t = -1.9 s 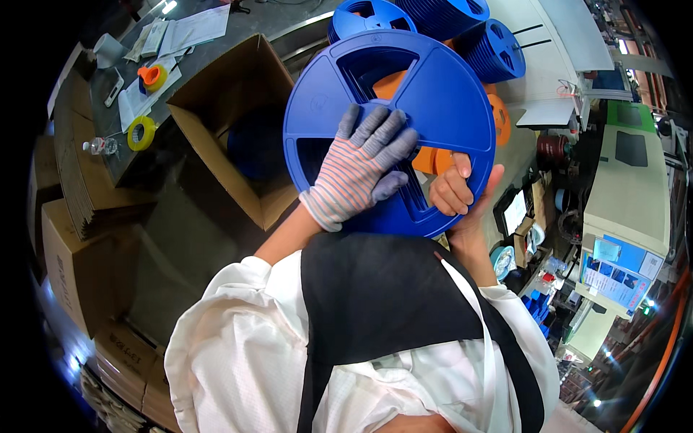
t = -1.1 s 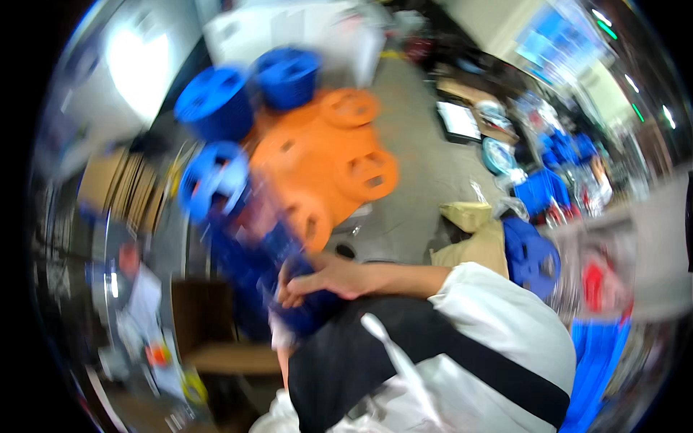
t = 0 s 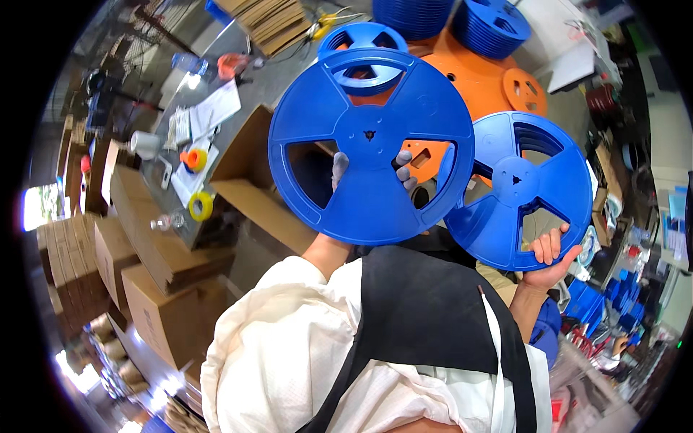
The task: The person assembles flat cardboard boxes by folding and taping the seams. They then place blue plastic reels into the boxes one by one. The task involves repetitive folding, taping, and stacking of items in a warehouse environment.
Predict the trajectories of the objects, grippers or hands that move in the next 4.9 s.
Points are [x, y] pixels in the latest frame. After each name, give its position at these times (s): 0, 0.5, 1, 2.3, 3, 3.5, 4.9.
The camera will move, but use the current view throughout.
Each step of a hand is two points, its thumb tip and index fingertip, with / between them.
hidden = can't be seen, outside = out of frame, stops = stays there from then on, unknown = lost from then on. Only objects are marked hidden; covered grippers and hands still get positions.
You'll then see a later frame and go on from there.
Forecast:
stack of blue plastic reels: [516, 186] [513, 177] [502, 165] [493, 185] [456, 191] [460, 181] [494, 173]
blue plastic reel: [370, 141] [352, 181] [289, 214] [321, 193] [314, 221] [314, 221] hidden
left hand: [352, 154]/[392, 139] [323, 192]/[379, 165] [273, 235]/[299, 200] [321, 206]/[336, 199] [457, 186]/[443, 141] [353, 187]/[340, 172] [296, 234]/[339, 201]
right hand: [579, 244]/[563, 224] [595, 219]/[574, 204] [598, 219]/[579, 209] [589, 212]/[564, 204] [580, 218]/[543, 229] [585, 198]/[552, 201] [583, 196]/[553, 174]

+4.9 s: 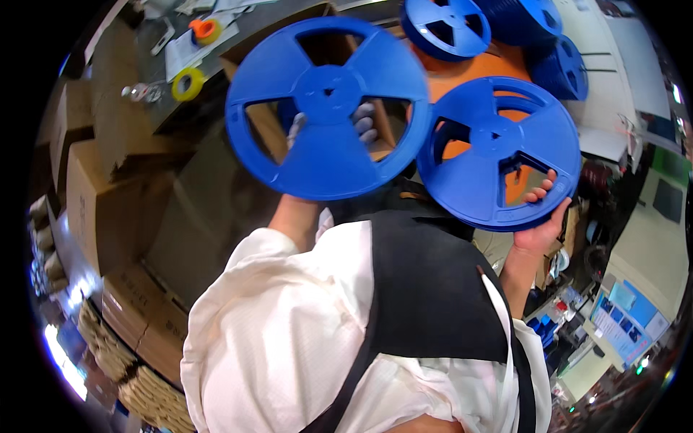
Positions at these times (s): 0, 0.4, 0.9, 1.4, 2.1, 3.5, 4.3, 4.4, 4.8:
stack of blue plastic reels: [499, 146] [496, 157] [498, 149] [465, 130] [473, 135] [516, 134] [430, 110] [431, 110] [455, 120]
blue plastic reel: [328, 102] [304, 125] [317, 103] [325, 99] hidden hidden hidden hidden hidden
left hand: [299, 110]/[356, 98] [307, 118]/[327, 115] [344, 129]/[341, 117] [514, 182]/[529, 136] [345, 82]/[330, 64] [280, 112]/[335, 82] [399, 114]/[452, 115] [400, 114]/[454, 117] [423, 145]/[469, 149]
right hand: [570, 199]/[550, 171] [562, 205]/[545, 180] [566, 213]/[549, 184] [556, 192]/[541, 176] [560, 196]/[542, 171] [572, 205]/[562, 177] [516, 163]/[503, 152] [513, 161]/[504, 151] [493, 96]/[539, 63]

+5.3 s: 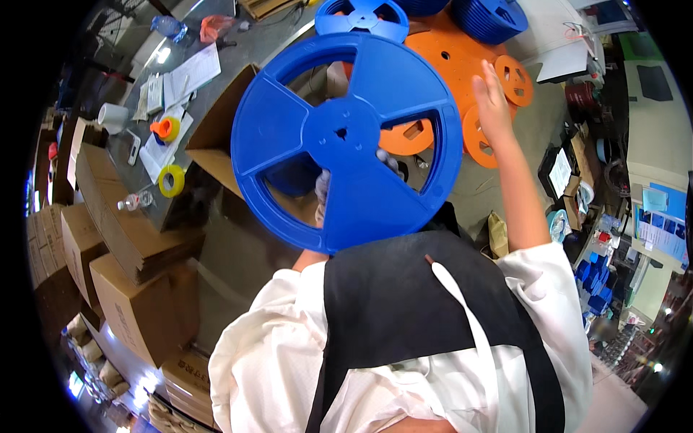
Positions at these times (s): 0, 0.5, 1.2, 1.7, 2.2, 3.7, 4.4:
stack of blue plastic reels: [344, 139] [342, 121] [307, 144] [317, 138] [312, 149] [303, 111] [300, 152]
left hand: [322, 164]/[376, 140] [318, 148]/[352, 126] [290, 168]/[334, 130] [299, 164]/[344, 128] [323, 172]/[333, 164] [297, 166]/[291, 167] [341, 157]/[333, 158]
right hand: [475, 77]/[485, 61] [447, 118]/[445, 102] [368, 229]/[338, 205] [458, 95]/[441, 88] [319, 175]/[309, 162] [307, 112]/[318, 112] [298, 158]/[303, 158]

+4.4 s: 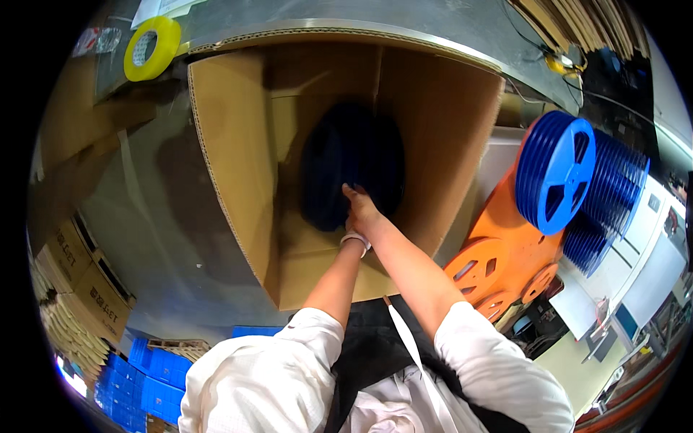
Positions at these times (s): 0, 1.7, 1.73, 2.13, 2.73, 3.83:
stack of blue plastic reels: [557, 173] [516, 401] [513, 406] [507, 416] [530, 412] [520, 391]
left hand: [379, 221]/[368, 207] outside/[568, 425] outside/[562, 431] outside/[532, 432] outside [302, 360]/[298, 346]
right hand: [341, 186]/[342, 182] [565, 415]/[552, 420] [561, 420]/[549, 425] outside outside [554, 406]/[543, 408]

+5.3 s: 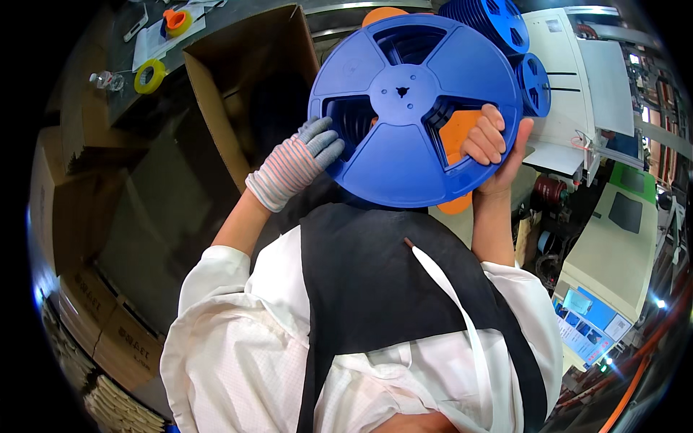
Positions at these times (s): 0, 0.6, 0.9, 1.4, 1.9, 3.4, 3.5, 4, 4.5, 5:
stack of blue plastic reels: [412, 104] [457, 124] [434, 130] [429, 99] [385, 120] [425, 116] [427, 109] [395, 89] [366, 114] [372, 126]
blue plastic reel: hidden [314, 94] [253, 108] hidden hidden hidden hidden hidden hidden hidden
left hand: [322, 157]/[338, 142] [260, 178]/[265, 160] [248, 163]/[246, 152] [289, 116]/[267, 93] [403, 149]/[406, 96] [247, 159]/[242, 150] [250, 152]/[243, 143] [346, 103]/[327, 56] [381, 137]/[371, 83] [324, 113]/[306, 83]
right hand: [532, 119]/[501, 124] [494, 108]/[476, 108] [496, 117]/[478, 119] [536, 146]/[503, 139] [518, 164]/[483, 173] [471, 121]/[450, 114] [476, 122]/[453, 112] [506, 136]/[476, 117] [490, 135]/[455, 130] [485, 137]/[451, 133]

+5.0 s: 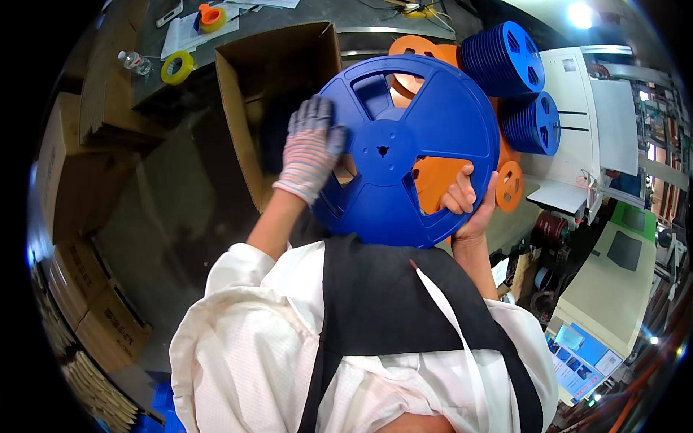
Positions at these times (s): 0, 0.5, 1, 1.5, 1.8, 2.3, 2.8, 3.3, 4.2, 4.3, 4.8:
stack of blue plastic reels: [395, 153] [413, 129] [466, 155] [437, 149] [436, 141] [369, 131] [363, 148] [394, 123] [273, 125] [271, 125] hidden
blue plastic reel: hidden hidden [339, 109] [294, 115] [252, 131] hidden hidden hidden hidden hidden hidden
left hand: [351, 134]/[337, 103] [327, 175]/[345, 159] [287, 174]/[292, 163] [268, 172]/[269, 163] [267, 162]/[249, 150] [377, 121]/[358, 76] [370, 146]/[365, 104] [277, 135]/[260, 119] [245, 140]/[297, 125] [242, 140]/[294, 125] unknown
right hand: [497, 173]/[467, 167] [524, 144]/[491, 128] [474, 142]/[461, 146] [492, 159]/[476, 156] [498, 161]/[479, 156] [476, 169]/[456, 179] [461, 171]/[444, 187] [487, 160]/[466, 158] [449, 156]/[434, 143] [446, 157]/[431, 145] [278, 170]/[280, 106]

